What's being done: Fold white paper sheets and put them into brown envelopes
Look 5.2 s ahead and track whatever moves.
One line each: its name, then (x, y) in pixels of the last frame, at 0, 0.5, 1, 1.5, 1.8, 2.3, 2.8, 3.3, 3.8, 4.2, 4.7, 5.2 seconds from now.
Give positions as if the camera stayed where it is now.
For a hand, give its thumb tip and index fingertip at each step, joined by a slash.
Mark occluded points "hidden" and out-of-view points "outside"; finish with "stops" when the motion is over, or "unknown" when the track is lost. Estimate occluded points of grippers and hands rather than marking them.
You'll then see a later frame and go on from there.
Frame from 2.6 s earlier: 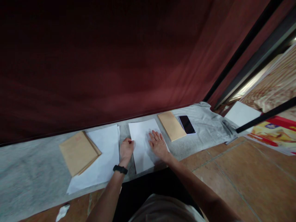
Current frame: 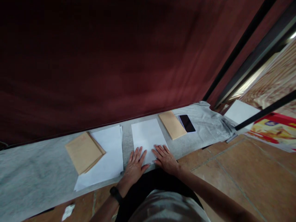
left hand: (148, 165)/(146, 152) (146, 162)/(147, 152) (145, 161)/(146, 151) (149, 140)/(145, 132) (146, 140)/(144, 132) (144, 131)/(141, 125) (143, 131)/(140, 125) (143, 131)/(140, 125) (150, 158)/(149, 148) (149, 162)/(145, 150) (148, 163)/(144, 151) (148, 165)/(145, 153)
right hand: (155, 162)/(152, 152) (158, 162)/(153, 152) (157, 160)/(153, 150) (156, 155)/(154, 146) (149, 138)/(147, 132) (148, 130)/(147, 125) (150, 125)/(153, 119) (152, 146)/(152, 137) (152, 146)/(152, 137) (159, 148)/(158, 140) (153, 162)/(152, 151) (163, 159)/(162, 148)

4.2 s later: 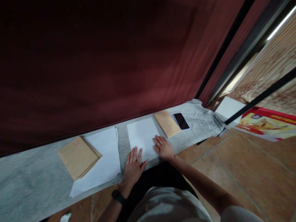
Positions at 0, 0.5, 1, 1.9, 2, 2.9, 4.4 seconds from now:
left hand: (146, 162)/(142, 150) (146, 162)/(141, 151) (146, 165)/(141, 153) (146, 164)/(143, 155) (148, 161)/(144, 153) (140, 141)/(136, 134) (151, 127)/(151, 122)
right hand: (155, 147)/(154, 139) (151, 161)/(149, 150) (160, 157)/(158, 147) (161, 156)/(156, 147) (158, 156)/(154, 148) (155, 158)/(151, 150) (154, 158)/(150, 149)

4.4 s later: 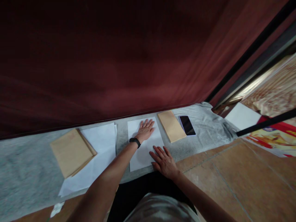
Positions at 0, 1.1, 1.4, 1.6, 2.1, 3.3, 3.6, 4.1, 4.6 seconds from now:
white paper sheet: (145, 142) (145, 142) (145, 142) (145, 142) (146, 148) (146, 149) (145, 147) (144, 144) (143, 139)
left hand: (153, 128)/(154, 122) (140, 172)/(144, 159) (140, 171)/(144, 160) (140, 170)/(144, 161) (131, 170)/(137, 163) (126, 173)/(135, 167) (129, 168)/(133, 164) (130, 160)/(131, 161) (128, 149)/(129, 152)
right hand: (154, 164)/(150, 153) (156, 166)/(152, 155) (156, 166)/(152, 156) (156, 165)/(152, 157) (161, 165)/(155, 163) (171, 164)/(160, 161) (165, 158)/(159, 156) (163, 152)/(161, 152) (159, 142)/(160, 139)

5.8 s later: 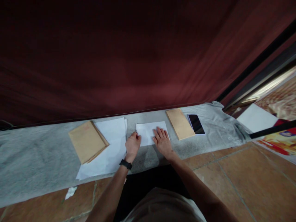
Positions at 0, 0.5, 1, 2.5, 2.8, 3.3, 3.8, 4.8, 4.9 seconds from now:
left hand: (138, 136)/(138, 137) (138, 137)/(136, 134) (156, 139)/(154, 131) (151, 136)/(147, 129) (157, 132)/(153, 125) (146, 134)/(140, 127) (149, 139)/(147, 131) (138, 136)/(136, 129) (138, 136)/(135, 130)
right hand: (153, 138)/(154, 130) (152, 139)/(154, 130) (155, 140)/(154, 131) (157, 137)/(157, 129) (157, 137)/(157, 129) (157, 137)/(157, 129) (155, 137)/(156, 128) (154, 146)/(156, 136) (154, 146)/(156, 137)

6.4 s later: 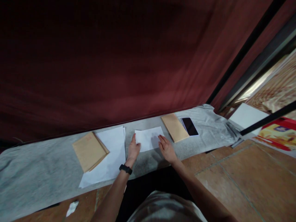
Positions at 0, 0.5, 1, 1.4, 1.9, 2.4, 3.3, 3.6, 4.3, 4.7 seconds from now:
left hand: (139, 144)/(135, 134) (153, 146)/(151, 138) (145, 144)/(142, 136) (146, 143)/(143, 136) (147, 139)/(144, 132) (147, 144)/(144, 137) (148, 154)/(144, 145) (156, 150)/(154, 142) (153, 139)/(150, 132) (153, 154)/(152, 145)
right hand: (159, 144)/(157, 138) (156, 146)/(156, 138) (150, 141)/(150, 135) (152, 138)/(152, 131) (153, 138)/(152, 131) (153, 137)/(152, 131) (157, 150)/(158, 141) stops

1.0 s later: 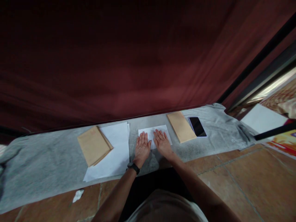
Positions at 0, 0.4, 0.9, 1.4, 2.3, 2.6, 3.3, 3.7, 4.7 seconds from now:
left hand: (150, 142)/(146, 134) (151, 141)/(148, 133) (152, 137)/(149, 130) (151, 142)/(148, 134) (152, 153)/(149, 143) (161, 150)/(159, 141) (158, 137)/(156, 130) (158, 154)/(157, 144) (158, 155)/(157, 145)
right hand: (155, 140)/(155, 133) (157, 136)/(157, 129) (158, 136)/(157, 129) (158, 136)/(157, 129) (162, 149)/(163, 140) (163, 149)/(163, 140) (163, 149)/(163, 140) (162, 147)/(162, 139) (159, 146)/(158, 138)

